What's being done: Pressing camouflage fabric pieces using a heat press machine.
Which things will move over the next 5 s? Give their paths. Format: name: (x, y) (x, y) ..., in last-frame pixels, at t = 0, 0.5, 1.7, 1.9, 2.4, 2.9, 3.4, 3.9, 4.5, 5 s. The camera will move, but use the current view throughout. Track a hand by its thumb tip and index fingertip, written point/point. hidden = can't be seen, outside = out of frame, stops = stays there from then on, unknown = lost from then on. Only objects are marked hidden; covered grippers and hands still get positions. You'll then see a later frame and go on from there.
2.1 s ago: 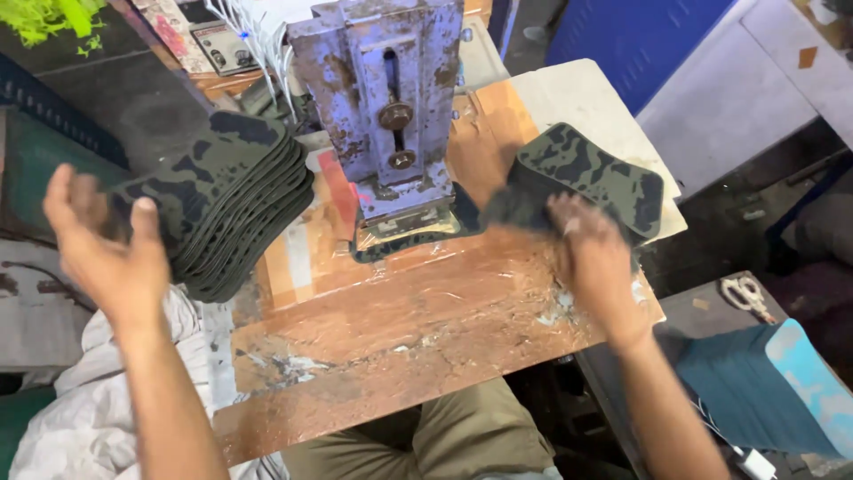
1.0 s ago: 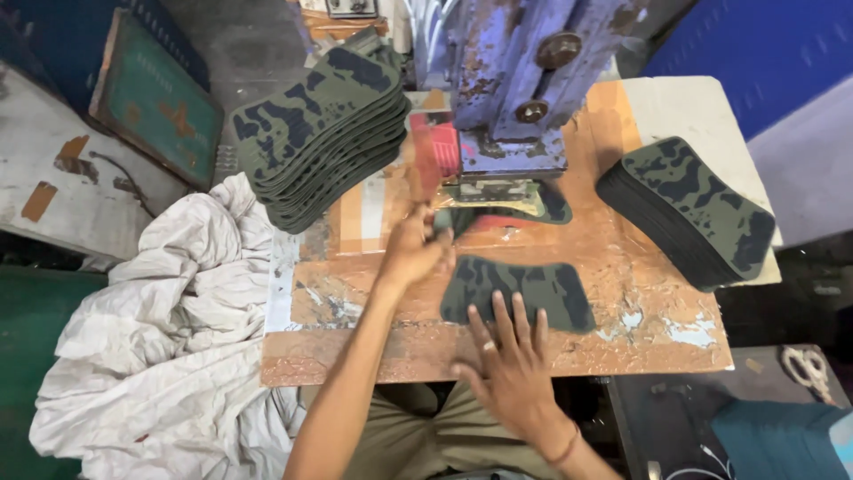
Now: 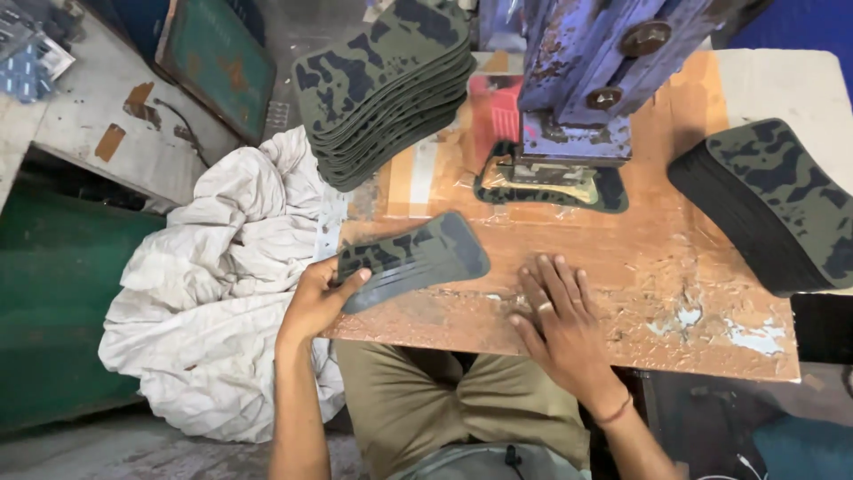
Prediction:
camouflage fabric piece: (411, 261) (383, 140) (380, 46) (380, 46) (380, 46) (380, 46) (380, 46) hidden hidden hidden
camouflage fabric piece: (550, 189) (550, 189) (566, 181) (551, 199) (415, 250) (421, 252) (381, 184) (391, 39) stops
camouflage fabric piece: (786, 195) (786, 195) (586, 269) (586, 272) (555, 183) (557, 184) (557, 184) (557, 184) (566, 179) (421, 256)
camouflage fabric piece: hidden hidden (801, 189) (801, 189) (801, 189) (801, 189) (801, 189) (620, 276) (578, 265) (588, 256)
left hand: (367, 274)/(369, 270) (331, 173)/(319, 169) (503, 188)/(496, 162) (489, 228)/(483, 192) (367, 270)/(372, 269) (374, 272)/(376, 263) (333, 214)/(328, 215) (344, 159)/(313, 134) (502, 184)/(488, 152) (373, 286)/(374, 259)
right hand: (515, 316)/(526, 268) (681, 260)/(724, 217) (549, 290)/(565, 255) (521, 337)/(541, 282) (481, 238)/(502, 183) (519, 318)/(528, 270) (641, 277)/(674, 233) (628, 305)/(642, 262) (554, 283)/(568, 252) (513, 336)/(532, 275)

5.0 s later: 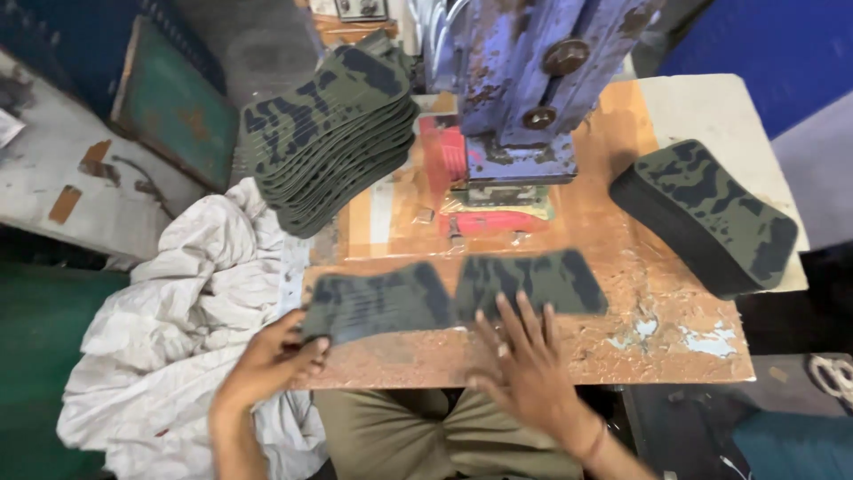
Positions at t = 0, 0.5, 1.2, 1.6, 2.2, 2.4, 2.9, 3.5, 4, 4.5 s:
camouflage fabric piece: (378, 303) (380, 306) (364, 291) (305, 110) (318, 115) (318, 115) (318, 115) (318, 115) (318, 115) hidden
camouflage fabric piece: (530, 285) (496, 222) (508, 223) (508, 223) (508, 223) (508, 223) (511, 216) (380, 303) (377, 307) (310, 148)
camouflage fabric piece: (717, 211) (717, 211) (717, 211) (709, 202) (688, 187) (701, 190) (524, 294) (495, 221) stops
left hand: (331, 339)/(331, 311) (335, 323)/(336, 322) (315, 309)/(312, 305) (270, 133)/(245, 100) (397, 291)/(383, 258) (418, 256)/(391, 217) (453, 244)/(449, 222) (339, 327)/(339, 325) (337, 328)/(339, 318) (270, 195)/(266, 185)
right hand: (471, 372)/(480, 309) (432, 280)/(447, 233) (521, 339)/(528, 302) (675, 234)/(708, 200) (683, 217)/(696, 190) (706, 212)/(710, 197) (481, 354)/(492, 309) (434, 281)/(445, 229) (480, 356)/(482, 308) (536, 329)/(549, 280)

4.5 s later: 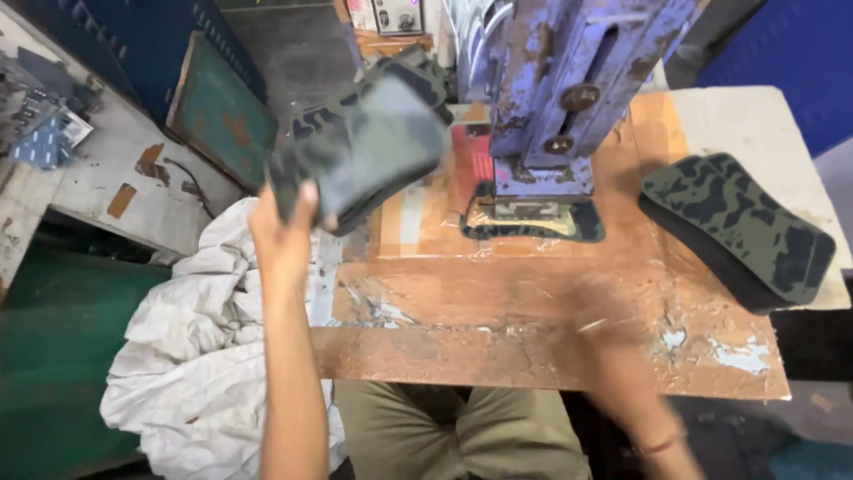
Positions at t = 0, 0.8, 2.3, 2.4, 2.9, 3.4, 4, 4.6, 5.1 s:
camouflage fabric piece: (357, 147) (362, 113) (362, 113) (362, 113) (362, 113) hidden hidden hidden hidden
camouflage fabric piece: (532, 224) (532, 224) (408, 296) (407, 294) (352, 223) (368, 108) stops
camouflage fabric piece: (736, 224) (546, 301) (532, 226) (532, 226) (532, 226) (532, 226) (544, 222) (404, 297) (410, 299)
camouflage fabric piece: hidden (746, 223) (746, 223) (746, 223) (746, 223) (754, 209) (558, 292) (554, 247) (534, 228)
left hand: (317, 189)/(313, 180) (433, 264)/(405, 226) (367, 310)/(368, 304) (367, 312)/(368, 306) (312, 260)/(294, 272) (333, 195)/(312, 174) (479, 230)/(461, 199) (359, 332)/(361, 305) (368, 316)/(368, 313)
right hand: (565, 334)/(581, 286) (534, 321)/(548, 295) (499, 348)/(505, 297) (505, 360)/(511, 311) (658, 282)/(692, 240) (751, 241)/(760, 221) (547, 320)/(559, 311) (496, 329)/(510, 267) (482, 292)/(493, 247)

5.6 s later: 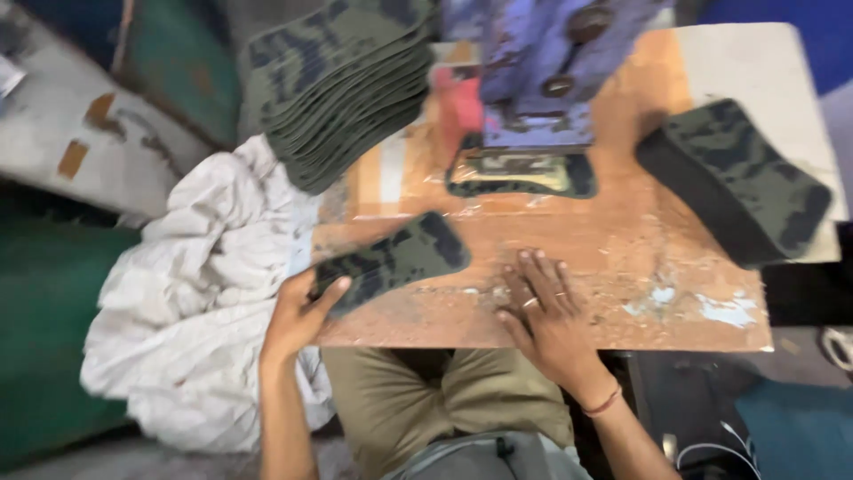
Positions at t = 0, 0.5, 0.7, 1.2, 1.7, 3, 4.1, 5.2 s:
camouflage fabric piece: (389, 263) (309, 38) (326, 51) (326, 51) (326, 51) (326, 51) hidden hidden
camouflage fabric piece: (520, 179) (520, 179) (520, 179) (522, 179) (472, 217) (382, 261) (324, 53) (324, 53)
camouflage fabric piece: (749, 173) (762, 160) (712, 204) (553, 265) (548, 276) (523, 184) (523, 184) (387, 272)
camouflage fabric piece: hidden hidden (747, 183) (747, 183) (747, 183) (747, 183) (540, 268) (513, 187)
left hand: (346, 285)/(346, 280) (270, 63)/(231, 21) (292, 141)/(248, 110) (460, 192)/(435, 154) (422, 249)/(419, 213) (334, 274)/(332, 273) (430, 209)/(402, 171) (344, 285)/(346, 281)
right hand: (509, 313)/(516, 268) (755, 191)/(776, 174) (706, 240)/(720, 222) (546, 286)/(562, 271) (486, 351)/(505, 292) (510, 322)/(517, 283) (526, 298)/(541, 278) (448, 250)/(462, 196)

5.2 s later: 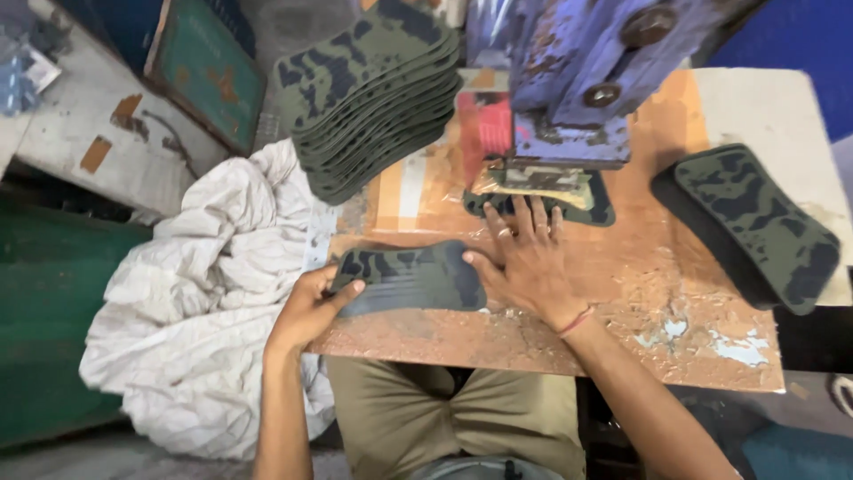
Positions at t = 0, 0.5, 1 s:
right hand: (469, 260)/(487, 208) (503, 336)/(511, 298) (518, 339)/(518, 318)

